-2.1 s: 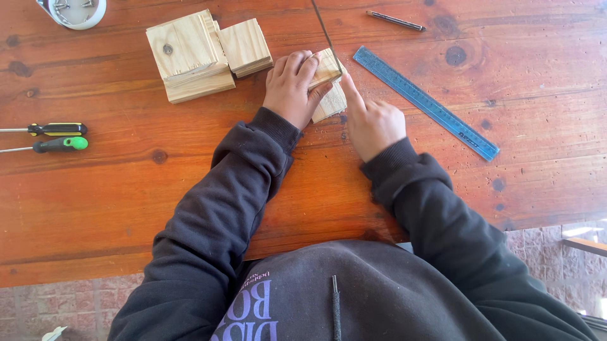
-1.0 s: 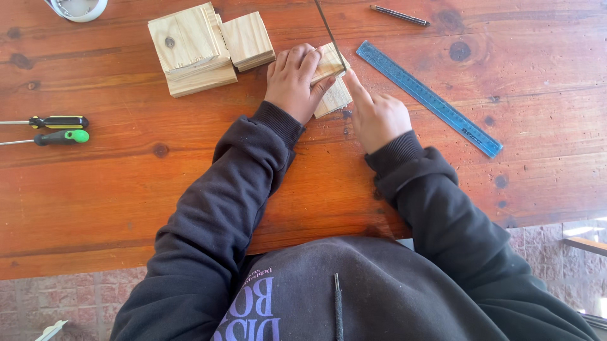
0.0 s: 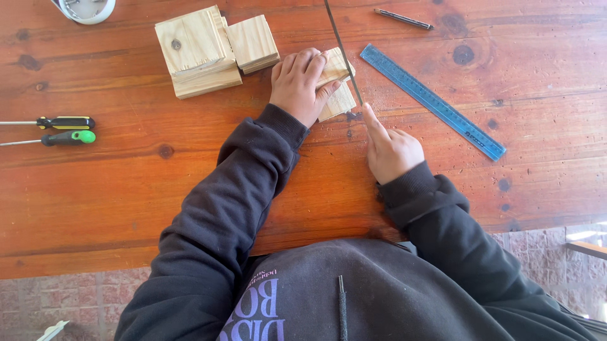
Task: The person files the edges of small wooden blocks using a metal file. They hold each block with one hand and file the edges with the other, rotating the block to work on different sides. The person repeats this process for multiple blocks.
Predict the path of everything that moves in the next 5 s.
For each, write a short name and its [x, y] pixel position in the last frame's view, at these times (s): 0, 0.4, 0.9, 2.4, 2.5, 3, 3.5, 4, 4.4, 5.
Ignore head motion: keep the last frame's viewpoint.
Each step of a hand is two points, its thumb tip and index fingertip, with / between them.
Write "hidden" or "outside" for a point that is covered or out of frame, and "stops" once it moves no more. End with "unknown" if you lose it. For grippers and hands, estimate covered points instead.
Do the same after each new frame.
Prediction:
long thin metal file: [349, 69] [334, 32] [357, 92] [346, 53] [340, 38] [348, 53] [351, 64] [336, 29] [357, 83] [339, 28]
left hand: [339, 81]/[323, 60] [340, 80]/[322, 56] [338, 82]/[323, 60] [338, 74]/[325, 59] stops
right hand: [374, 135]/[367, 107] [357, 103]/[352, 70] [381, 161]/[374, 130] [370, 120]/[364, 90] [365, 107]/[357, 75] [369, 119]/[364, 89] [373, 130]/[370, 102] [360, 96]/[355, 64] [380, 149]/[374, 119] [362, 99]/[356, 67]

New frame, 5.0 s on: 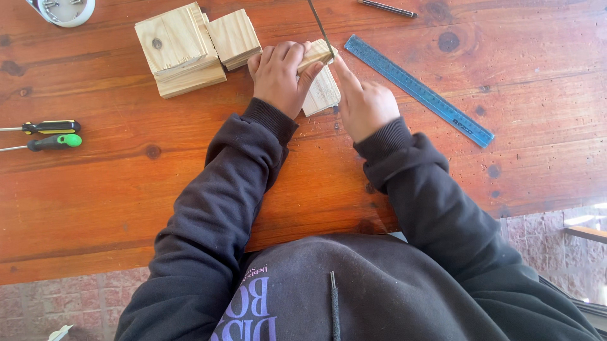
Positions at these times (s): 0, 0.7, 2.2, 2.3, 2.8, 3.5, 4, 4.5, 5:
long thin metal file: [319, 21] [336, 58] [325, 39] [315, 23] [328, 41] [315, 15] [337, 52] [320, 21] [318, 20]
small pale wooden block: [311, 57] [305, 48] [318, 52] [319, 53] [318, 44] [315, 42] [314, 33] stops
left hand: [320, 64]/[307, 49] [311, 51]/[302, 46] [312, 62]/[304, 60] [313, 62]/[304, 57] [317, 54]/[304, 52] [318, 52]/[302, 47] [317, 45]/[299, 43] stops
right hand: [346, 93]/[338, 60] [368, 120]/[360, 93] [364, 101]/[348, 77] [355, 92]/[337, 58] [360, 108]/[348, 77] [339, 69]/[329, 32] [374, 117]/[360, 88] [354, 74]/[339, 44] [343, 63]/[329, 31]

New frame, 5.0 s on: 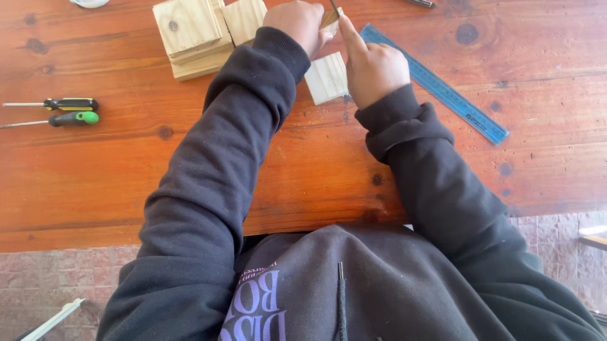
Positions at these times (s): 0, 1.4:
long thin metal file: [334, 6] outside

